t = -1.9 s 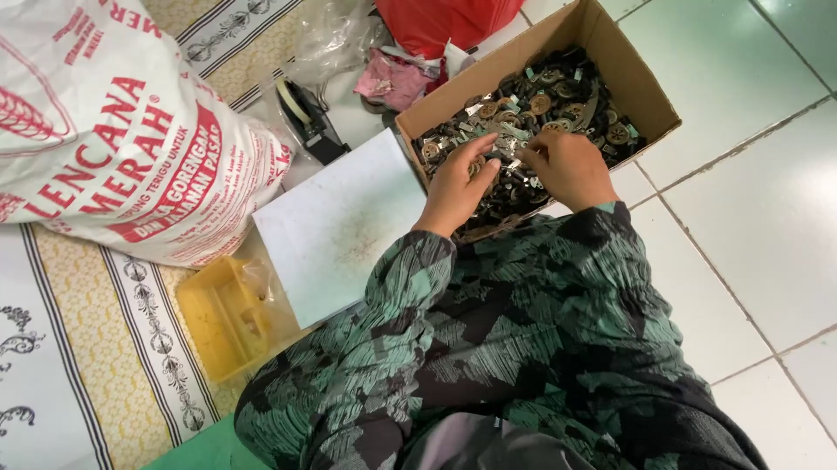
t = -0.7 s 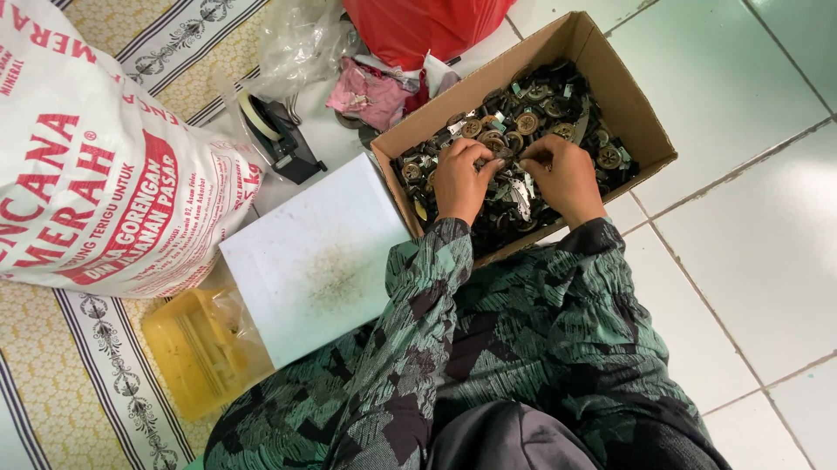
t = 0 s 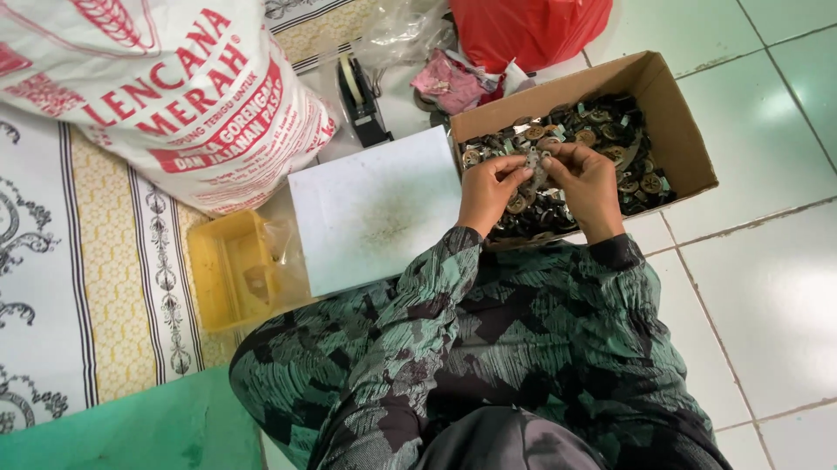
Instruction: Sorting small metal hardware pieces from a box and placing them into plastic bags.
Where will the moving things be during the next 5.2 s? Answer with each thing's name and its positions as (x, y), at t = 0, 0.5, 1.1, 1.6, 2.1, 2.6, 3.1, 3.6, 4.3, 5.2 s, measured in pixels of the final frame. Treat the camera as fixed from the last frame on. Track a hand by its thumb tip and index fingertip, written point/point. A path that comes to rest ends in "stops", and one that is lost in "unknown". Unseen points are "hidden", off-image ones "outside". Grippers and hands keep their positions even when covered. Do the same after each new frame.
flat silver metal plates: (535, 167) (406, 245) (386, 225) stops
flat silver metal plate: hidden hidden hidden hidden hidden hidden hidden hidden (580, 165) (424, 212)
left hand: (528, 169)/(525, 159) (398, 251)/(399, 238) (384, 242)/(367, 215) (390, 237)/(375, 218) (379, 234)/(365, 213) (524, 174)/(523, 150) (558, 183)/(566, 178) (571, 182)/(571, 173) (576, 151)/(583, 136) (382, 245)/(378, 219)
right hand: (547, 159)/(547, 151) (408, 239)/(409, 231) (387, 220)/(384, 208) (398, 229)/(387, 211) (400, 233)/(393, 211) (585, 168)/(586, 153) (600, 182)/(599, 183) (588, 183)/(592, 178) (594, 159)/(596, 159) (422, 206)/(421, 194)

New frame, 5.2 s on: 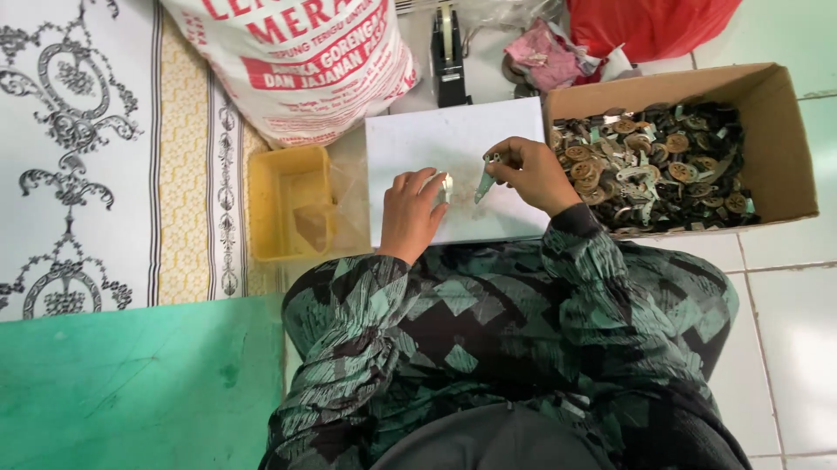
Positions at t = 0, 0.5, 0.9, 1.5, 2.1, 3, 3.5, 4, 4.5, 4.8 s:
flat silver metal plate: (487, 180) (462, 178) (459, 182) (457, 184) (457, 181) (456, 178) (456, 178) (456, 178) hidden hidden
flat silver metal plate: hidden hidden hidden hidden hidden hidden (654, 145) (631, 146) (485, 185) (468, 181)
left hand: (443, 203)/(444, 175) (451, 200)/(443, 175) (454, 198)/(448, 175) (454, 197)/(448, 173) (489, 178)/(487, 149) (616, 174)/(622, 166) (637, 151)/(638, 134) (620, 154)/(624, 139) (448, 194)/(442, 167) (456, 192)/(447, 164)
right hand: (492, 170)/(491, 159) (464, 169)/(461, 159) (465, 180)/(460, 164) (465, 192)/(462, 169) (534, 179)/(533, 159) (665, 176)/(665, 172) (680, 148)/(680, 145) (642, 151)/(637, 149) (495, 183)/(492, 182) (478, 178)/(478, 175)

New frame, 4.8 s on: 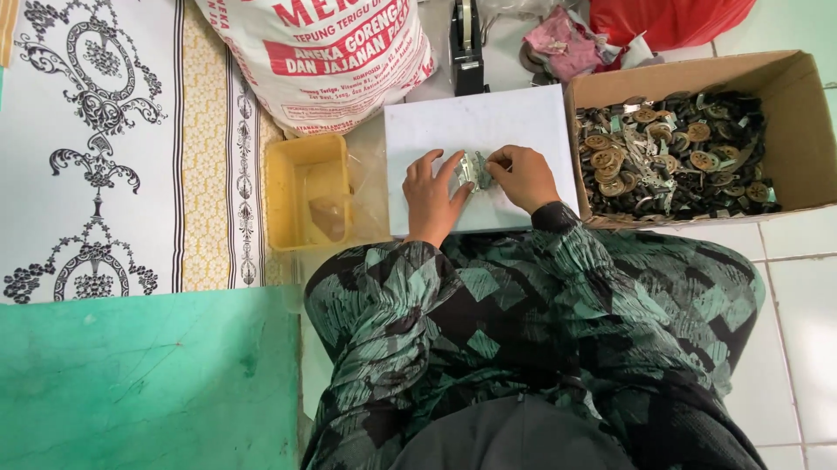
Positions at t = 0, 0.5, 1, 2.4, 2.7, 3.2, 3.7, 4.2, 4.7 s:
left hand: (471, 182)/(462, 153) (478, 186)/(474, 158) (477, 183)/(475, 158) (643, 153)/(652, 132) (614, 157)/(624, 151) (615, 153)/(631, 151) (651, 146)/(653, 143) (651, 139)/(641, 136) (663, 127)/(652, 132)
right hand: (493, 168)/(492, 164) (495, 165)/(495, 158) (493, 178)/(486, 154) (663, 164)/(660, 154) (652, 168)/(647, 163) (649, 176)/(653, 174) (672, 143)/(675, 132) (668, 140)/(662, 138) (665, 139)/(663, 140)

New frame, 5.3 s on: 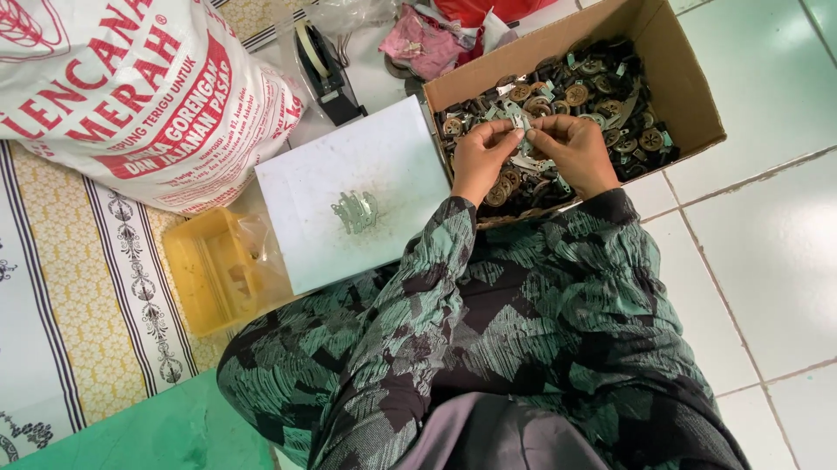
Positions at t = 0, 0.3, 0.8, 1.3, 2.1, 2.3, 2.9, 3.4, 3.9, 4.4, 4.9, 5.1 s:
flat silver metal plate: (515, 121) (504, 122) (365, 206) (332, 222) (340, 220) hidden hidden hidden hidden hidden hidden hidden
flat silver metal plate: (526, 124) (516, 124) (382, 219) (354, 219) (368, 211) (421, 185) (553, 122) hidden hidden hidden hidden hidden
flat silver metal plate: hidden hidden hidden hidden hidden hidden hidden (569, 120) (552, 107) (547, 113) (508, 124) (425, 172)
left hand: (519, 131)/(512, 126) (512, 137)/(505, 132) (367, 218)/(367, 209) (335, 229)/(319, 214) (342, 220)/(333, 202) (391, 196)/(385, 173) (530, 139)/(530, 134) (535, 128)/(540, 126) (545, 111)/(544, 108) (534, 117)/(530, 84) (447, 171)/(441, 141) (357, 216)/(346, 187)
right hand: (534, 132)/(531, 131) (524, 136)/(524, 135) (384, 219)/(389, 212) (353, 217)/(361, 211) (370, 212)/(372, 200) (426, 182)/(426, 170) (561, 140)/(561, 132) (580, 123)/(581, 114) (564, 118)/(564, 110) (555, 120)/(557, 109) (522, 126)/(523, 114) (437, 177)/(438, 159)

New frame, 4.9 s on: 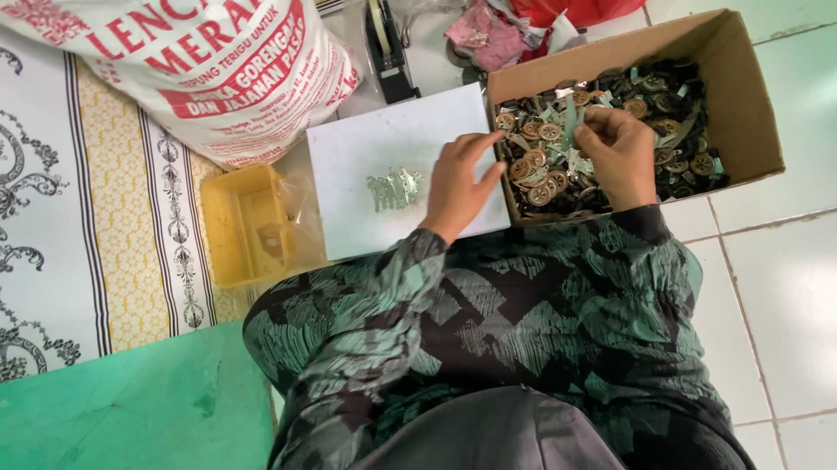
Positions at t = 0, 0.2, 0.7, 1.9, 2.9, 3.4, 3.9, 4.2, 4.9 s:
flat silver metal plate: (570, 124) (479, 159) (435, 187) (426, 181) (426, 181) (426, 181) (426, 181) (426, 181) hidden
flat silver metal plate: hidden hidden hidden hidden hidden (597, 139) (597, 135) (576, 134) (417, 202)
flat silver metal plate: hidden hidden hidden hidden hidden (607, 137) (627, 131) (621, 126) (425, 204)
left hand: (503, 160)/(502, 131) (405, 191)/(400, 160) (424, 205)/(405, 172) (423, 189)/(412, 160) (562, 147)/(567, 145) (592, 138)/(595, 134) (589, 135)/(586, 132) (591, 135)/(583, 112) (416, 210)/(417, 200)
right hand: (583, 130)/(584, 119) (489, 166)/(492, 149) (446, 186)/(446, 174) (457, 177)/(456, 162) (594, 167)/(600, 166) (619, 129)/(621, 127) (632, 124)/(622, 124) (626, 126)/(631, 117) (427, 199)/(427, 192)

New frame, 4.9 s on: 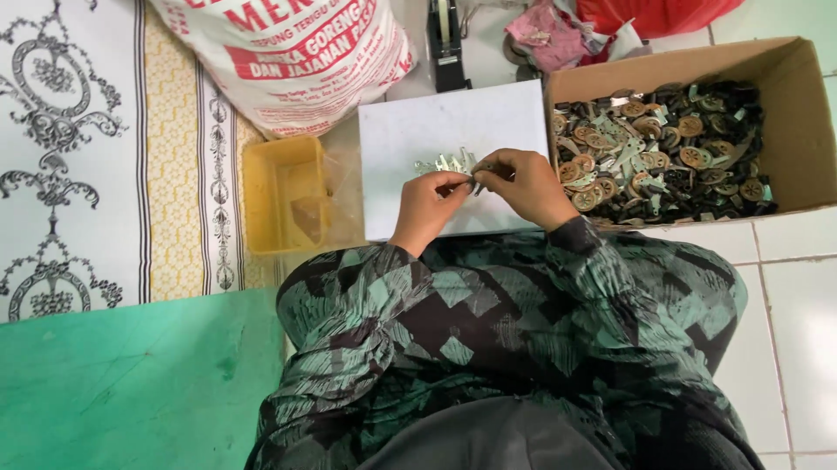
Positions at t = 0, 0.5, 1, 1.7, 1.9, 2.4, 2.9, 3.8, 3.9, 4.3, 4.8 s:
flat silver metal plate: (468, 180) (420, 178) (418, 179) hidden hidden hidden hidden hidden hidden hidden hidden
flat silver metal plate: (479, 183) (434, 185) (429, 180) hidden hidden hidden hidden hidden hidden hidden hidden
flat silver metal plate: hidden hidden hidden hidden hidden hidden hidden (593, 119) (543, 128) (416, 183) (422, 189)
flat silver metal plate: hidden hidden hidden hidden hidden hidden (633, 152) (683, 110) (690, 108) (516, 171) (441, 175)
left hand: (467, 188)/(468, 179) (418, 189)/(415, 184) (425, 192)/(411, 176) (451, 161)/(447, 130) (546, 148)/(541, 104) (632, 157)/(638, 133) (612, 151)/(620, 141) (587, 137)/(581, 118) (540, 153)/(538, 125) (417, 199)/(407, 171) (428, 197)/(421, 169)
right hand: (482, 177)/(481, 171) (433, 174)/(433, 171) (437, 181)/(431, 168) (639, 127)/(641, 122) (670, 143)/(673, 137) (657, 160)/(658, 158) (644, 162)/(651, 159) (686, 122)/(694, 110) (692, 122)/(708, 98) (523, 169)/(526, 145) (457, 181)/(452, 166)

